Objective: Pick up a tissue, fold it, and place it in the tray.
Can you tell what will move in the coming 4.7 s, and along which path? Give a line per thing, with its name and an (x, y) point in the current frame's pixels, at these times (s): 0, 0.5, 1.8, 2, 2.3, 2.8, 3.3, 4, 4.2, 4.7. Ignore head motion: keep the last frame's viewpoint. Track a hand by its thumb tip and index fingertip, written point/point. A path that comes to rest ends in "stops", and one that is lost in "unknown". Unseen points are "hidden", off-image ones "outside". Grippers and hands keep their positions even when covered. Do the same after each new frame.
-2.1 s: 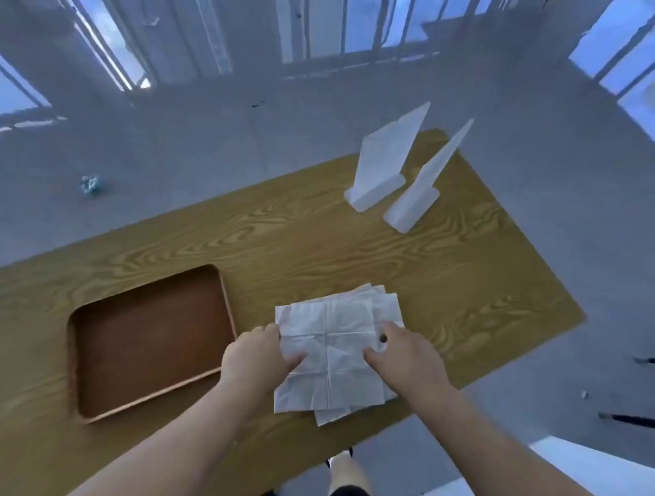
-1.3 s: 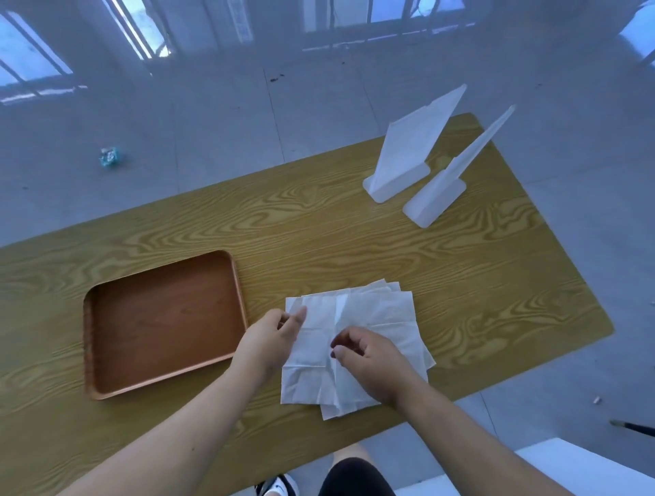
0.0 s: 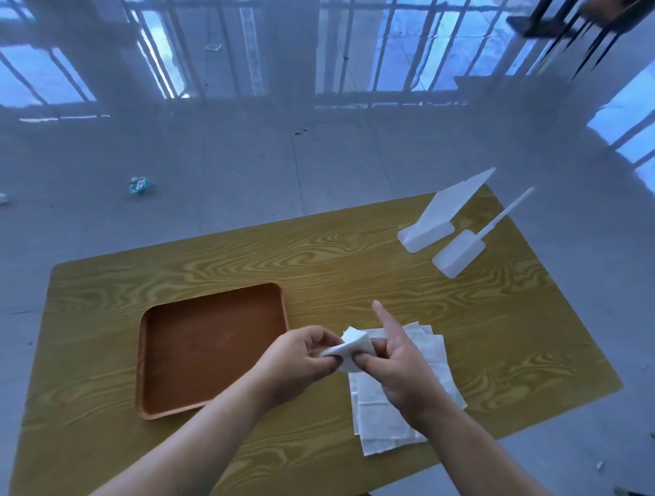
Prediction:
white paper tissue: (350, 349) (255, 326) (229, 352) (230, 351) (231, 349) (215, 347) (217, 342) (218, 336) (214, 356) (220, 342)
left hand: (341, 360)/(345, 347) (230, 328)/(238, 323) (197, 330)/(187, 314) (208, 362)/(206, 333) (202, 340)/(204, 344) (176, 314)/(185, 326) (182, 342)/(187, 331) (189, 338)/(196, 334) (189, 334)/(190, 336) (177, 339)/(184, 334)
right hand: (356, 356)/(378, 302) (255, 327)/(255, 322) (229, 335)/(232, 316) (232, 323)/(223, 324) (229, 301)/(213, 328) (195, 332)/(195, 341) (208, 338)/(201, 332) (218, 340)/(207, 334) (202, 343)/(200, 347) (218, 332)/(201, 329)

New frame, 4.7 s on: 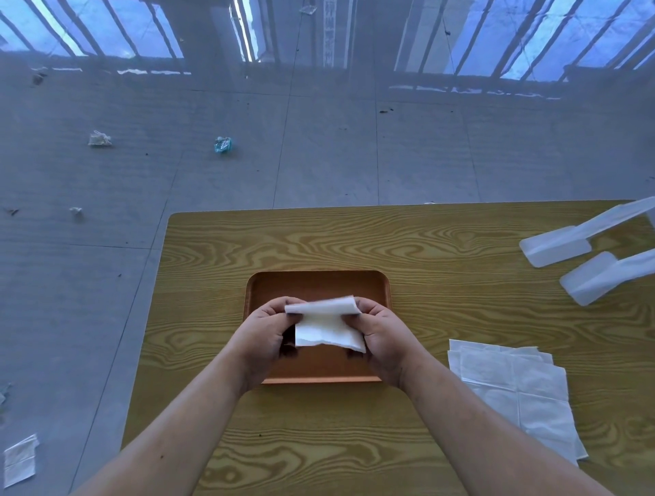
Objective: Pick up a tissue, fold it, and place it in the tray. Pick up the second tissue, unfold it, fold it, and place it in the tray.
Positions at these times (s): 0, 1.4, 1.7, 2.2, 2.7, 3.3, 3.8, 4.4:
white paper tissue: (517, 400) (517, 400) (517, 400) (518, 415) (556, 401) (389, 300) (378, 290) (352, 291)
left hand: (301, 316)/(313, 313) (529, 380)/(512, 348) (525, 374)/(518, 361) (512, 372)/(507, 358) (569, 348)/(565, 356) (374, 291)/(333, 245) (336, 279)/(335, 276) (359, 254)/(357, 253)
right hand: (342, 317)/(329, 311) (543, 472)/(546, 425) (548, 472)/(549, 426) (543, 472)/(545, 424) (642, 425)/(587, 420) (434, 310)/(456, 257) (438, 284)/(422, 269) (376, 305)/(380, 304)

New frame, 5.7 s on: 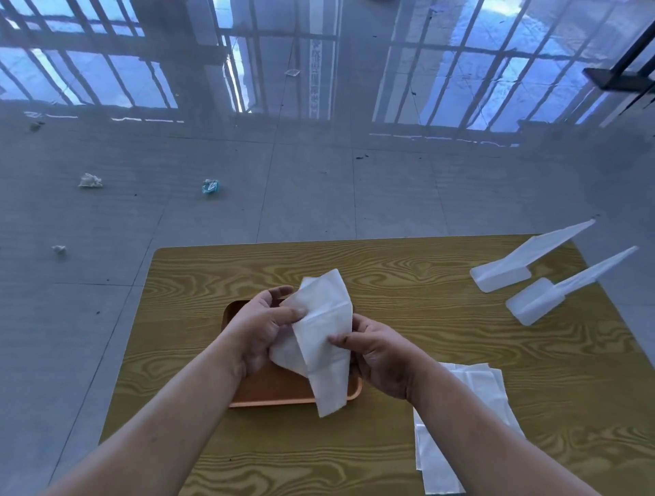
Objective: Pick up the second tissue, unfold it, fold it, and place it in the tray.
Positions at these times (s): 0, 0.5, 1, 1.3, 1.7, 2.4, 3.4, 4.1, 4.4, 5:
white paper tissue: (319, 335) (320, 340) (332, 320) (352, 319) (381, 350) (342, 313) (345, 297) (347, 283) (348, 285) (348, 279)
left hand: (307, 316)/(296, 294) (345, 293)/(310, 271) (300, 322)/(295, 295) (302, 308)/(265, 277) (343, 318)/(343, 318) (322, 278)/(326, 276) (306, 287)/(304, 276) (307, 258)/(303, 244) (306, 264)/(305, 247) (313, 249)/(310, 248)
right hand: (325, 339)/(320, 324) (323, 357)/(312, 317) (360, 309)/(345, 316) (375, 295)/(356, 300) (392, 305)/(372, 323) (389, 299)/(371, 289) (387, 288)/(382, 264) (399, 272)/(398, 246) (402, 268)/(400, 246) (397, 287)/(400, 287)

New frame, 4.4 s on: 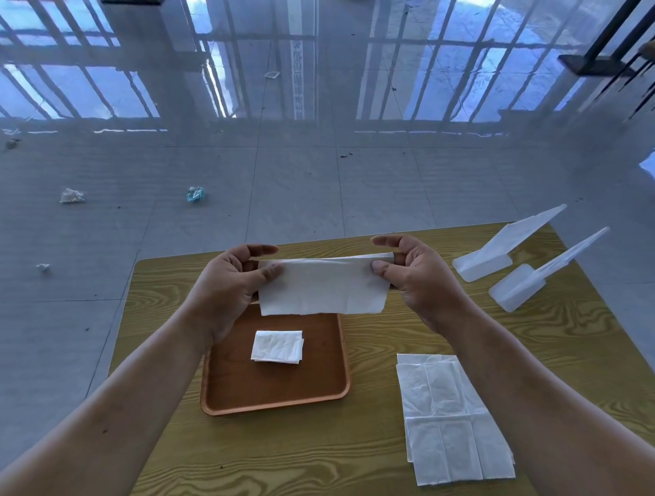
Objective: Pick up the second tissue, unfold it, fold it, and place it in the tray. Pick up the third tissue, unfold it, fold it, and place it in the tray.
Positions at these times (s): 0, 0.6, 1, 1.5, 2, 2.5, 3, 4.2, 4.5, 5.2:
white paper tissue: (324, 285) (323, 279) (313, 274) (313, 298) (307, 292) (306, 288) (294, 301) (280, 351) stops
white paper tissue: (450, 417) (450, 417) (450, 417) (450, 417) (450, 417) (450, 417) (450, 417) (450, 417) (450, 417) (592, 392)
left hand: (278, 267)/(278, 250) (285, 252)/(282, 251) (287, 242)/(261, 214) (299, 289)/(281, 275) (296, 290)/(294, 260) (293, 281)/(290, 280) (272, 295)/(280, 295) (390, 361)/(383, 357) (448, 378)/(439, 358) (478, 354)/(469, 352)
right hand: (375, 265)/(372, 243) (373, 284)/(376, 283) (329, 289)/(317, 286) (313, 306)/(335, 249) (324, 279)/(325, 248) (321, 276)/(320, 273) (310, 283)/(301, 283) (455, 401)/(452, 393) (468, 430)/(456, 404) (517, 392)/(512, 387)

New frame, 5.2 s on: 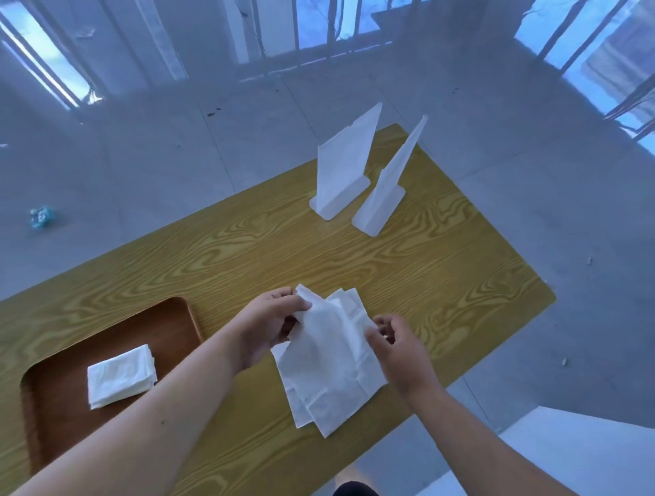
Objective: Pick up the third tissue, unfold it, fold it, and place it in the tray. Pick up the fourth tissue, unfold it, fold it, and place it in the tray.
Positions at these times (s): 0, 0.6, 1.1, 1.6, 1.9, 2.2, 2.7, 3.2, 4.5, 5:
white paper tissue: (327, 353) (124, 307) (79, 323) (97, 345) (90, 322) (108, 328) (114, 332) (90, 346) (129, 368) (119, 382)
left hand: (311, 309)/(307, 308) (10, 317)/(81, 287) outside/(13, 364) (6, 381)/outside outside (8, 332)/(40, 339) (41, 368)/(29, 341) outside/(23, 351) (131, 382)/(127, 386) (307, 330)/(292, 314)
right hand: (366, 327)/(373, 318) (93, 304)/(133, 317) (7, 294)/outside outside/(5, 384) (98, 277)/(85, 321) (2, 341)/(58, 312) (64, 356)/(44, 288) (36, 341)/(24, 337) (196, 370)/(198, 358) (341, 377)/(337, 355)

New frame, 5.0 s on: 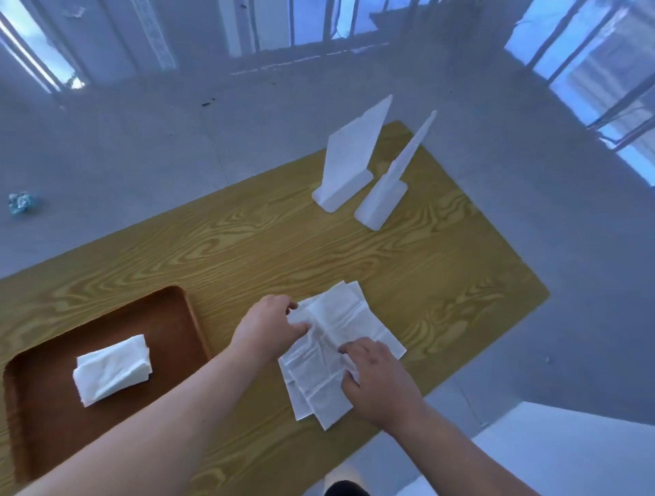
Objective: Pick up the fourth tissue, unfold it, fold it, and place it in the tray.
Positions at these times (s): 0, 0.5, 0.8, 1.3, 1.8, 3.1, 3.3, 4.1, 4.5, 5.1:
white paper tissue: (336, 348) (336, 348) (337, 350) (340, 351) (330, 331) outside outside (44, 367) (69, 351) (65, 350)
left hand: (310, 321)/(294, 305) (319, 312)/(313, 313) (311, 313)/(297, 300) (324, 314)/(308, 306) (325, 293)/(319, 299) outside outside outside/(26, 329) (7, 362)/(22, 313) (36, 357)/(24, 365)
right hand: (345, 368)/(340, 347) (361, 364)/(355, 341) (354, 368)/(348, 344) (356, 374)/(347, 346) (363, 328)/(384, 302) (29, 407)/(18, 396) (2, 411)/(8, 408) (36, 366)/(38, 265) (86, 340)/(62, 275) (96, 336)/(85, 336)

